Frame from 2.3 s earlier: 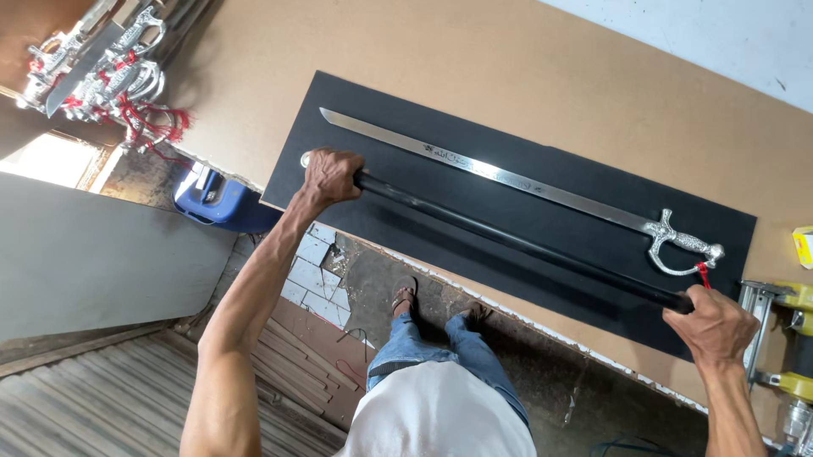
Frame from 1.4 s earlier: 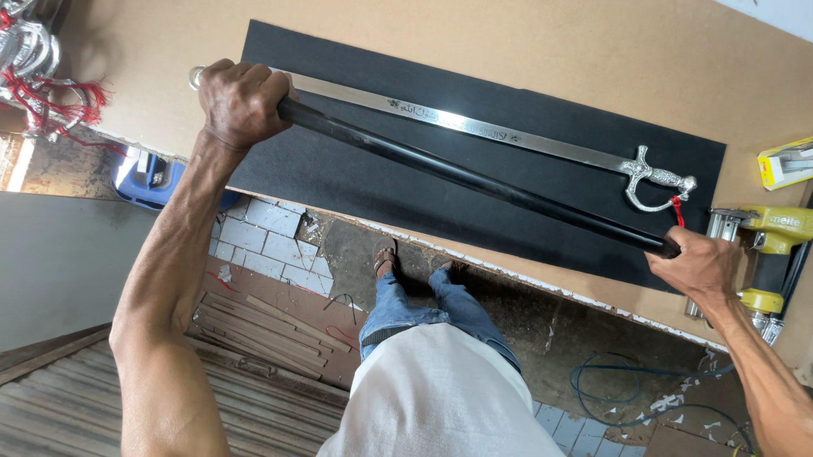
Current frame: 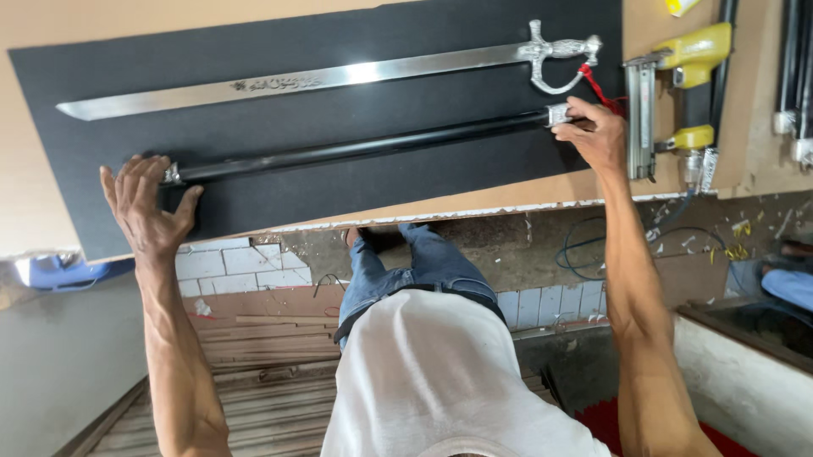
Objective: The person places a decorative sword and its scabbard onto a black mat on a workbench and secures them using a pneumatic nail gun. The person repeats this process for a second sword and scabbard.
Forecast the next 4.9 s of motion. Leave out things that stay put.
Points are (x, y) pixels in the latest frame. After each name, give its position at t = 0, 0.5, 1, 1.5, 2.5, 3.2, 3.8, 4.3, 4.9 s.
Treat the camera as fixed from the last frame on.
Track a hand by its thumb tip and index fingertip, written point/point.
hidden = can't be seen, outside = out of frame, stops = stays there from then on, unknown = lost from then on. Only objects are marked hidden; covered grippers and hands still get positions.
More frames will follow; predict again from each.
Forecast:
black scabbard with silver ends: (356, 149) (345, 154) (340, 159) (323, 162) (328, 167) (356, 145) (355, 134) stops
left hand: (203, 185)/(173, 164) (349, 164)/(352, 144) (318, 171)/(314, 149) (130, 179)/(117, 171) (80, 81)/(54, 109) (335, 160)/(322, 135) (355, 152)/(350, 125) (396, 168)/(379, 130) (390, 158)/(383, 127)
right hand: (556, 129)/(569, 101) (550, 126)/(563, 94) (542, 128)/(545, 111) (524, 134)/(536, 134) (543, 224)/(546, 204) (535, 126)/(555, 88) (528, 108)/(545, 76) (534, 113)/(556, 75) (543, 111)/(554, 81)

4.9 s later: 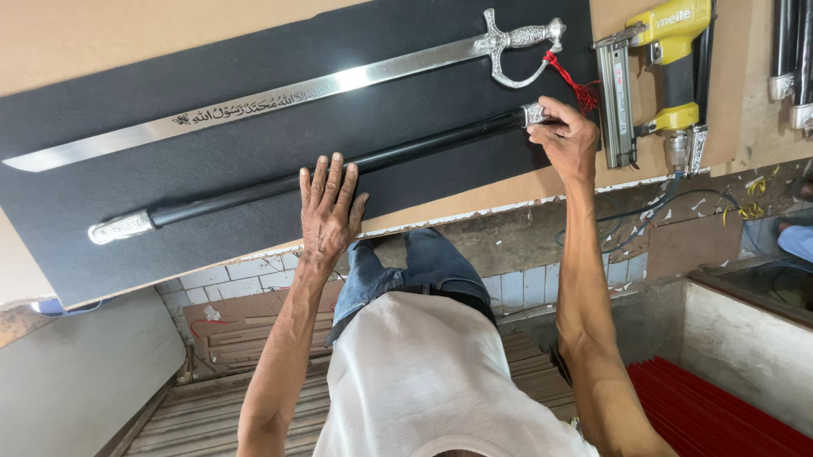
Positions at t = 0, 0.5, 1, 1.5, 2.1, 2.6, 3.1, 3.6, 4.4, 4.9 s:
black scabbard with silver ends: (324, 173) (312, 174) (323, 171) (306, 191) (333, 150) (368, 113) (400, 110) (415, 101) (419, 100) (412, 97)
black mat board: (305, 140) (305, 140) (315, 131) (262, 155) (308, 112) (349, 91) (396, 108) (410, 105) stops
silver sword with red tassel: (292, 95) (292, 95) (292, 95) (258, 110) (319, 59) (364, 39) (402, 70) (406, 68) (412, 56) (407, 53)
yellow pneumatic nail gun: (658, 76) (658, 76) (658, 76) (658, 76) outside (763, 145) (550, 190) (502, 177) (507, 176) (470, 191)
left hand: (365, 197)/(355, 167) (365, 195)/(346, 165) (373, 195)/(358, 160) (375, 230)/(341, 177) (356, 196)/(357, 139) (378, 171)/(384, 99) (390, 166)/(398, 94) (395, 158)/(400, 92) (397, 159)/(408, 86) (407, 156)/(414, 86)
right hand: (530, 132)/(542, 100) (535, 119)/(546, 86) (341, 64)/(341, 9) (339, 66)/(341, 13) outside (748, 173)/(759, 146) (552, 212)/(550, 184) (497, 192)/(498, 165) (493, 189)/(500, 165) (461, 201)/(464, 179)

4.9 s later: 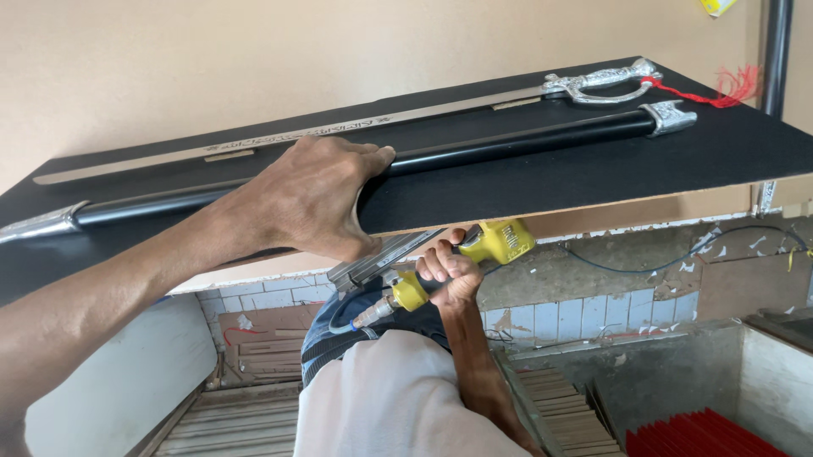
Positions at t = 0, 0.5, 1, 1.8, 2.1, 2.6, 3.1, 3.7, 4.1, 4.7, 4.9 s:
black scabbard with silver ends: (375, 165) (381, 165) (383, 155) (376, 159) (346, 163) (344, 154) (328, 108) (299, 87) (310, 94) (286, 84) (267, 82)
black mat board: (387, 165) (396, 163) (415, 150) (404, 148) (365, 151) (319, 124) (281, 96) (263, 84) (264, 85) (210, 77) (175, 78)
silver sword with red tassel: (356, 126) (362, 124) (360, 115) (358, 111) (327, 98) (316, 71) (297, 40) (284, 60) (283, 61) (253, 51) (229, 49)
yellow pneumatic nail gun: (457, 258) (473, 257) (596, 200) (588, 212) (599, 262) (567, 310) (423, 273) (307, 203) (317, 204) (291, 212) (256, 222)
left hand: (362, 237)/(381, 150) (354, 237)/(381, 150) (344, 249)/(384, 138) (337, 254)/(375, 142) (343, 256)/(366, 148) (245, 239)/(241, 187) (167, 232)/(154, 138) (69, 195)/(106, 100) (53, 198)/(107, 96) (39, 194)/(95, 94) (38, 191)/(80, 92)
right hand: (451, 263)/(456, 239) (474, 264)/(478, 238) (578, 205)/(583, 188) (576, 218)/(585, 195) (595, 272)/(606, 251) (563, 321)/(576, 300) (425, 285)/(435, 265) (324, 214)/(329, 188) (319, 214)/(324, 192) (299, 222)/(304, 196) (267, 228)/(268, 201)

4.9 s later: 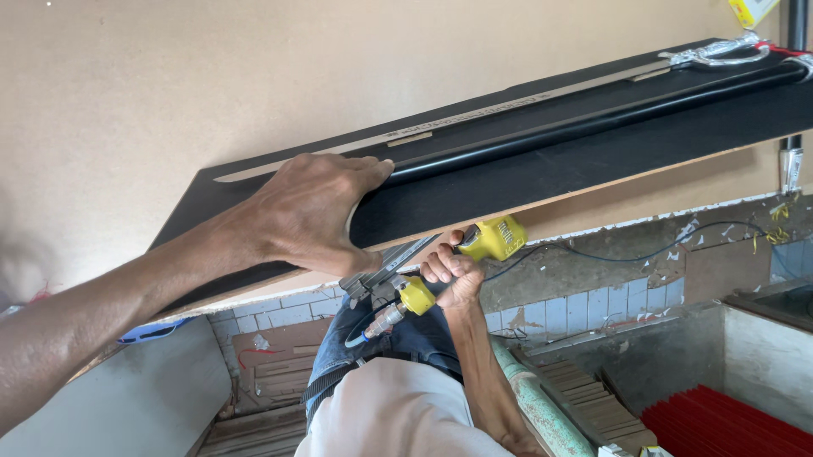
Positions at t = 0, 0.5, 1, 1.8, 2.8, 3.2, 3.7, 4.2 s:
black scabbard with silver ends: (533, 137) (529, 145) (541, 146) (573, 180) (542, 180) (428, 205) (414, 192) (423, 195)
black mat board: (502, 146) (489, 157) (452, 174) (457, 201) (490, 220) (415, 193) (405, 161) (412, 166)
silver sword with red tassel: (489, 110) (481, 116) (454, 135) (443, 162) (493, 166) (406, 141) (396, 120) (394, 128)
yellow pneumatic nail gun: (455, 260) (448, 259) (393, 275) (380, 290) (428, 291) (656, 248) (745, 61) outside
left hand: (360, 259)/(379, 163) (364, 261)/(380, 172) (407, 239)/(404, 187) (434, 268)/(423, 236) (415, 292)/(454, 186) (316, 335)/(332, 236) (379, 142)/(343, 87) (383, 102)/(327, 91)
right hand: (456, 265)/(457, 239) (449, 266)/(451, 243) (396, 287)/(392, 262) (395, 291)/(393, 266) (446, 297)/(443, 273) (647, 257)/(651, 244) (765, 61)/(774, 52) (578, 12)/outside

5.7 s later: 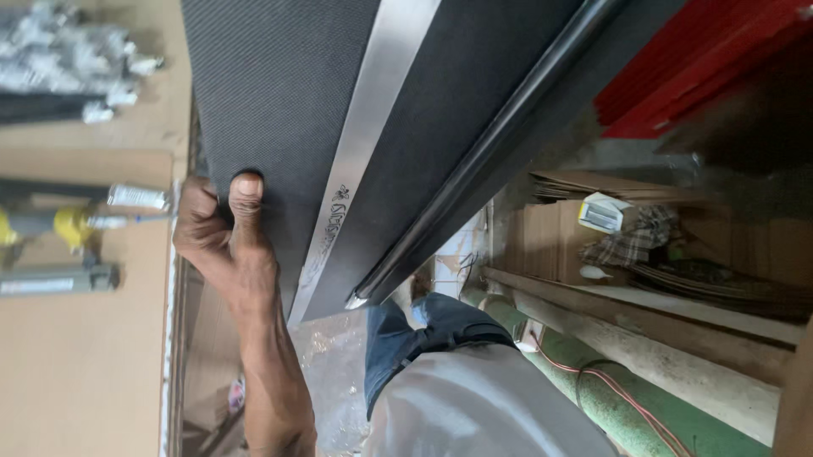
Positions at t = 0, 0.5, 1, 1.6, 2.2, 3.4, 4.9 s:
black scabbard with silver ends: (489, 146) (539, 97) (584, 90) (623, 83) outside stops
black mat board: (406, 140) (517, 62) (588, 50) (658, 37) outside stops
silver sword with red tassel: (356, 146) (508, 66) (570, 56) (629, 46) outside hidden hidden
left hand: (254, 176)/(242, 225) (425, 104)/(420, 113) (376, 204)/(373, 200) (363, 256)/(362, 250) (349, 241)/(349, 234) outside outside

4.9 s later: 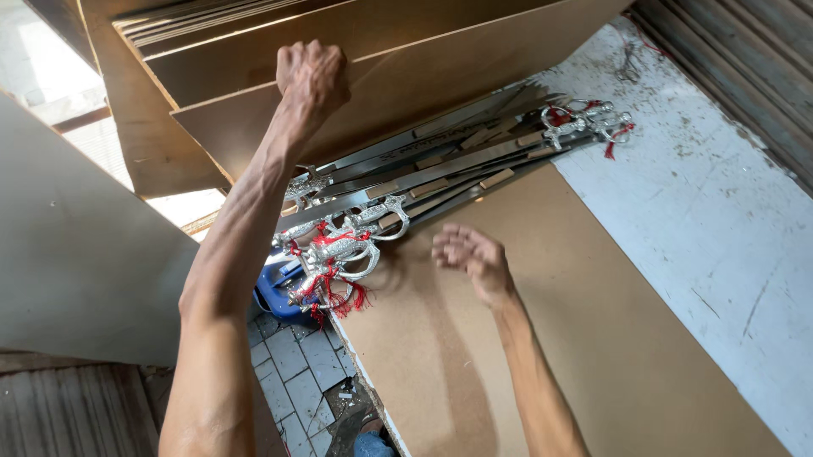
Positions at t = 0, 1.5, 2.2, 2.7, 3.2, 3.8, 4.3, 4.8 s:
black mat board: (394, 89) outside outside outside stops
silver sword with red tassel: hidden hidden hidden (284, 202) (327, 185) (432, 455) outside outside
left hand: (338, 84)/(331, 74) outside (427, 412)/(400, 361) (330, 199)/(327, 178) (344, 177)/(351, 180) (393, 432)/(392, 387) outside outside
right hand: (453, 256)/(448, 232) outside outside outside/(460, 450) outside outside outside outside

